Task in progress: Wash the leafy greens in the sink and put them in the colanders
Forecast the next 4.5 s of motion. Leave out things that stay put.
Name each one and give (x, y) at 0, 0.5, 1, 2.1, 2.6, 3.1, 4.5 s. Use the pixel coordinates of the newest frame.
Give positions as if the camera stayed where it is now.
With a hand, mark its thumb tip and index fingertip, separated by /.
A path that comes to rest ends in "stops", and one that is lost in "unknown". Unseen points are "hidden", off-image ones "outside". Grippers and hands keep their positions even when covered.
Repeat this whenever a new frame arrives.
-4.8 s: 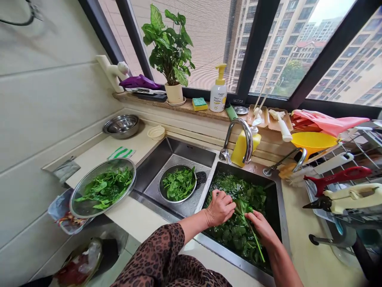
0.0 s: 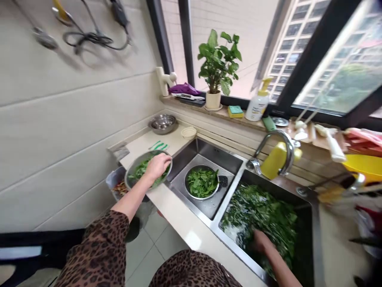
bunch of leafy greens: hidden hidden (254, 227) (257, 224) (268, 225) (257, 228) (287, 226)

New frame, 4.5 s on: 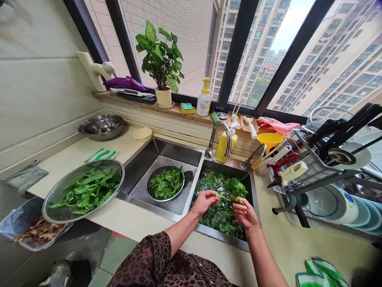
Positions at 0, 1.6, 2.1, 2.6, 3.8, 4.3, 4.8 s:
bunch of leafy greens: (233, 191) (225, 206) (220, 196) (100, 163) hidden hidden hidden
bunch of leafy greens: hidden hidden hidden hidden (223, 211) (215, 199) (213, 198)
left hand: (220, 198)/(219, 198) (214, 204)/(216, 203) unknown
right hand: (238, 197)/(238, 200) (230, 205)/(229, 207) (216, 200)/(215, 194) (223, 200)/(223, 196) (228, 213)/(226, 211) (231, 201)/(230, 197) (219, 202)/(216, 196)

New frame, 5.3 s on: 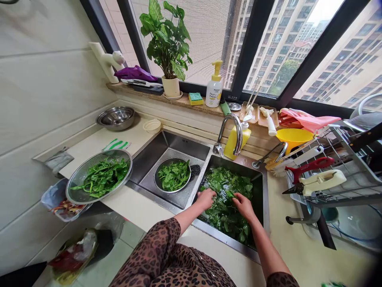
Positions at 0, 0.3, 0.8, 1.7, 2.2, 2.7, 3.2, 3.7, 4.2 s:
bunch of leafy greens: (229, 195) (219, 212) (220, 200) (223, 202) (216, 200) (225, 205) (231, 196) (233, 196) (229, 194)
left hand: (212, 203)/(216, 199) (211, 217)/(211, 214) (216, 195)/(214, 194) (215, 195)/(212, 192) (213, 201)/(211, 185) (211, 200)/(213, 197) (223, 206)/(223, 192) (221, 191)/(220, 189) (230, 202)/(227, 189)
right hand: (232, 198)/(231, 197) (229, 210)/(226, 209) unknown

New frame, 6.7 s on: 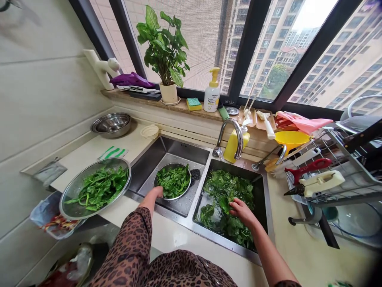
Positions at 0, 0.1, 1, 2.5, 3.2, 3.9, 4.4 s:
bunch of leafy greens: hidden hidden hidden (231, 204) (227, 199) (222, 190) (227, 191)
right hand: (229, 203)/(231, 205) (227, 205)/(228, 203) (229, 221)/(228, 223) (235, 201)/(232, 199) (229, 203)/(228, 204) (239, 199)/(236, 194) (235, 199)/(233, 199)

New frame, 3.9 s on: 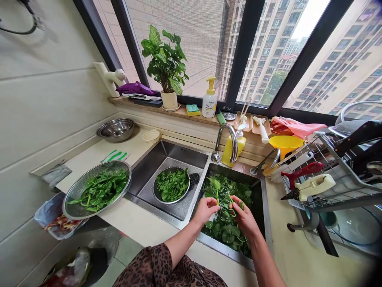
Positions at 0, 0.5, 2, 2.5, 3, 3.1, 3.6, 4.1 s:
bunch of leafy greens: (218, 193) (224, 194) (223, 222) (222, 202) (242, 203) (231, 217) (223, 229) (233, 212)
left hand: (222, 207)/(218, 206) (222, 208)/(221, 207) (213, 222)/(213, 221) (219, 213)/(218, 201) (212, 234)/(218, 234) (208, 234)/(211, 233) (207, 238)/(210, 236) (222, 225)/(224, 200)

